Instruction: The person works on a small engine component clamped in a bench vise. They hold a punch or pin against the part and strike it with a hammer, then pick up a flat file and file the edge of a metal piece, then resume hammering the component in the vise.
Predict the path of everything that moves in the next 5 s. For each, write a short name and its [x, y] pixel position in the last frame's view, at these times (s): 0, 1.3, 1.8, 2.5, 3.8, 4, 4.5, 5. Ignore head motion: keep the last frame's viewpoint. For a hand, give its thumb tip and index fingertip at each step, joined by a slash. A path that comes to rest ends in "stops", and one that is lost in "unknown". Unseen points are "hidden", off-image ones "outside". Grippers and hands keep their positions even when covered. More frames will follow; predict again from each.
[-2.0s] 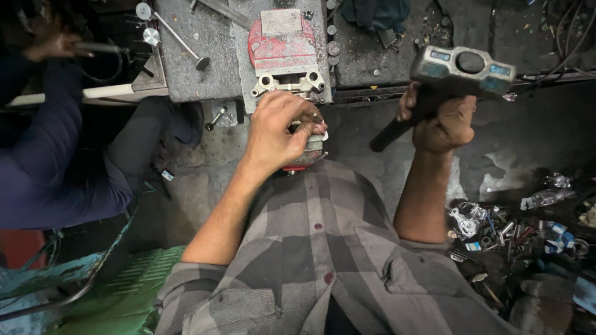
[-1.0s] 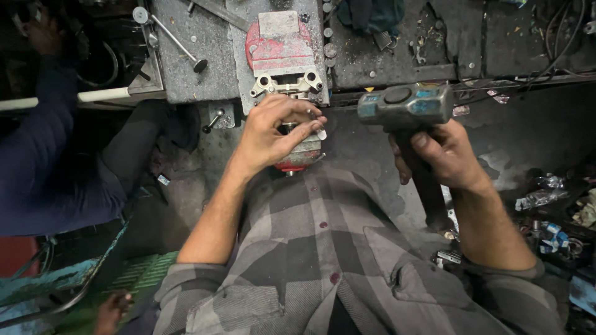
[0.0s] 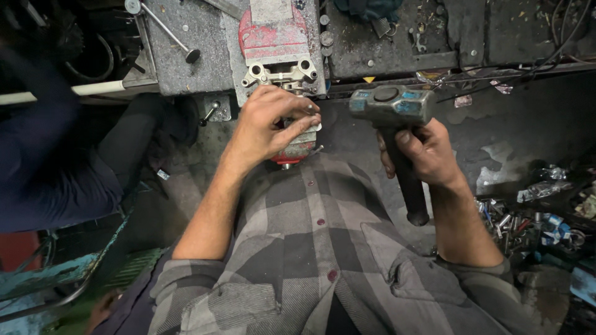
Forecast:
sledge hammer with blue-marked head and black handle: [400, 149] [405, 159] [407, 154] [404, 150] [399, 155] [400, 152] [442, 127] [416, 163]
small steel punch: [311, 109] [312, 101] [258, 102] [307, 90] [310, 89] [318, 88] [331, 93] [323, 94]
left hand: [315, 124]/[313, 110] [311, 112]/[310, 101] [269, 105]/[261, 94] [315, 99]/[309, 93] [321, 97]/[313, 93] [326, 96]/[320, 86] [333, 104]/[332, 87] [325, 102]/[324, 93]
right hand: [404, 136]/[383, 125] [382, 133]/[375, 125] [400, 114]/[390, 121] [396, 109]/[389, 121] [391, 109]/[379, 118] [391, 107]/[381, 115] [454, 107]/[427, 98] [397, 136]/[390, 123]

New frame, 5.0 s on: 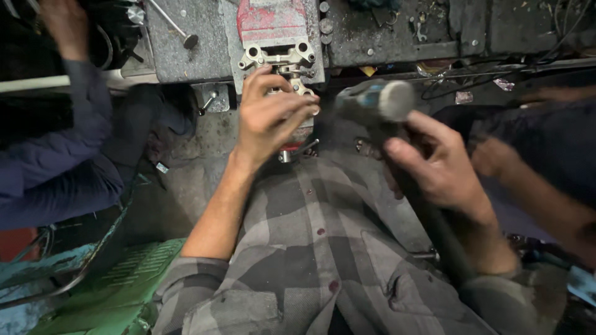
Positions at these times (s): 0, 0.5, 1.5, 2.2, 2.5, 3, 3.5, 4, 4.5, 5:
sledge hammer with blue-marked head and black handle: [410, 177] [393, 174] [384, 177] [392, 187] [409, 169] [391, 178] [389, 179] [390, 176] [376, 177] [395, 173]
small steel punch: [312, 102] [293, 90] [309, 105] [314, 104] [270, 85] [298, 97] [298, 96] [314, 106] [312, 105] [292, 94]
left hand: [314, 111]/[313, 102] [302, 98]/[302, 93] [311, 113]/[311, 98] [307, 116]/[314, 99] [283, 91]/[280, 81] [303, 107]/[302, 98] [304, 107]/[303, 98] [313, 114]/[318, 101] [313, 116]/[316, 104] [300, 104]/[297, 94]
right hand: [390, 149]/[382, 133] [385, 145]/[375, 142] [372, 143]/[362, 137] [357, 148]/[349, 137] [403, 134]/[386, 133] [385, 147]/[373, 148] [379, 144]/[368, 143] [382, 149]/[370, 141] [377, 161]/[365, 132] [395, 142]/[382, 131]

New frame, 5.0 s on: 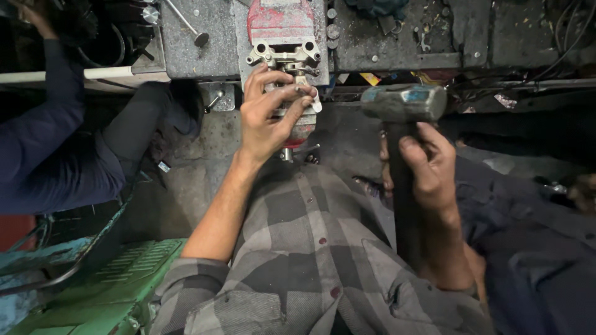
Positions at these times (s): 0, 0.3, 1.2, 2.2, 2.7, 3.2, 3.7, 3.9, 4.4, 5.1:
sledge hammer with blue-marked head and black handle: [404, 172] [395, 175] [488, 127] [398, 166] [392, 167] [453, 127] [411, 162] [411, 162] [403, 160] [419, 160]
small steel punch: [301, 90] [308, 95] [323, 105] [309, 94] [326, 102] [327, 100] [298, 86] [307, 93] [312, 95] [322, 106]
left hand: [308, 101]/[306, 91] [313, 106]/[313, 97] [322, 115]/[323, 99] [312, 107]/[307, 96] [321, 115]/[324, 98] [323, 113]/[324, 97] [305, 98]/[301, 90] [312, 107]/[306, 94] [315, 109]/[311, 97] [320, 113]/[323, 99]
right hand: [406, 140]/[391, 129] [390, 144]/[377, 133] [502, 154]/[463, 126] [390, 124]/[375, 132] [384, 124]/[370, 129] [451, 112]/[427, 100] [410, 121]/[393, 122] [407, 118]/[391, 121] [397, 116]/[381, 119] [420, 127]/[399, 121]

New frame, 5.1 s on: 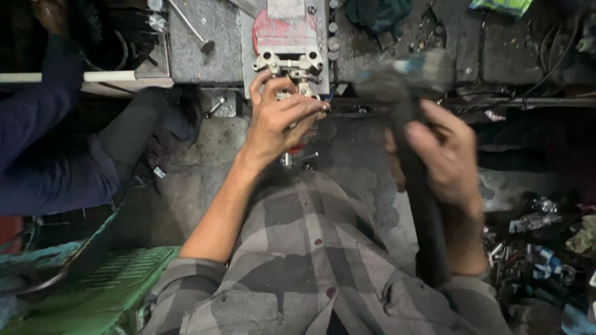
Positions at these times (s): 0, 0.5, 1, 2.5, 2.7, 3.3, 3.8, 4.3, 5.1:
sledge hammer with blue-marked head and black handle: [414, 163] [400, 186] [407, 173] [417, 177] [420, 168] [419, 104] [439, 49] [435, 58] [435, 58]
small steel punch: [323, 110] [322, 105] [316, 99] [327, 101] [307, 88] [199, 118] [188, 132] [222, 74] [211, 108]
left hand: [321, 117]/[324, 103] [322, 114]/[325, 101] [317, 111]/[317, 99] [325, 110]/[326, 100] [313, 99]/[312, 89] [205, 122]/[206, 116] [191, 133]/[191, 130] [223, 77]/[222, 73] [216, 114]/[214, 111]
right hand: [416, 130]/[397, 125] [367, 148]/[363, 131] [401, 135]/[391, 140] [403, 139]/[390, 138] [418, 135]/[400, 128] [415, 64]/[427, 59] [428, 29]/[434, 11] [330, 142]/[332, 140] [334, 125]/[333, 123]

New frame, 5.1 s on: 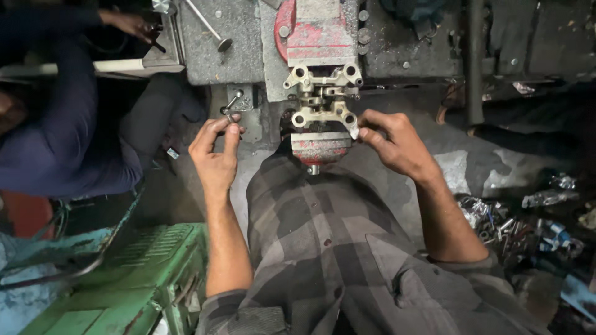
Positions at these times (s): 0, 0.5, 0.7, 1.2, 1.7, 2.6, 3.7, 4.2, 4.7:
small steel punch: [229, 117] [244, 158] [255, 164] [250, 65] [241, 60] [220, 49] [323, 148] [293, 80] hidden
wide flat steel file: hidden hidden hidden hidden hidden outside [366, 210] [320, 195] [311, 165]
left hand: [235, 124]/[232, 120] [247, 163]/[246, 158] [253, 167]/[255, 163] [252, 66]/[248, 60] outside [213, 63]/[214, 45] [320, 154]/[332, 144] [291, 76]/[305, 69] [391, 116]/[397, 109]
right hand: [358, 131]/[357, 127] [357, 115]/[357, 122] [356, 115]/[355, 127] [355, 127]/[354, 125] outside outside [345, 208]/[346, 214] [309, 194]/[313, 189] [300, 165]/[295, 160]

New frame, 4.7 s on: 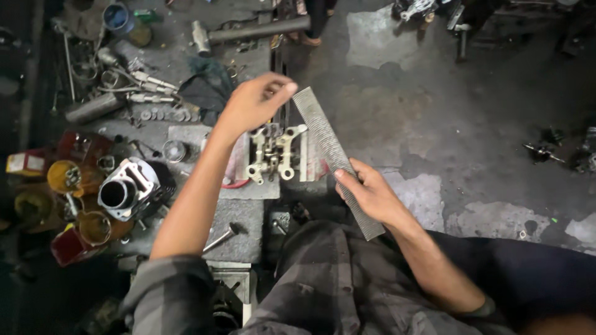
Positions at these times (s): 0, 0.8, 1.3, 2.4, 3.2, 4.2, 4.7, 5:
wide flat steel file: [338, 162] [327, 141] [328, 160] [323, 146] [314, 111] [323, 139] [327, 152] [322, 119]
left hand: [294, 89]/[289, 84] [296, 84]/[286, 88] [305, 109]/[295, 117] [305, 96]/[304, 88] [298, 61]/[294, 53] [302, 86]/[300, 79] [308, 102]/[303, 89] [303, 70]/[299, 59]
right hand: [337, 173]/[333, 177] [327, 154]/[331, 160] [327, 190]/[331, 158] [323, 166]/[323, 143] [319, 130]/[320, 106] [324, 151]/[326, 133] [331, 167]/[331, 150] [330, 138]/[330, 120]

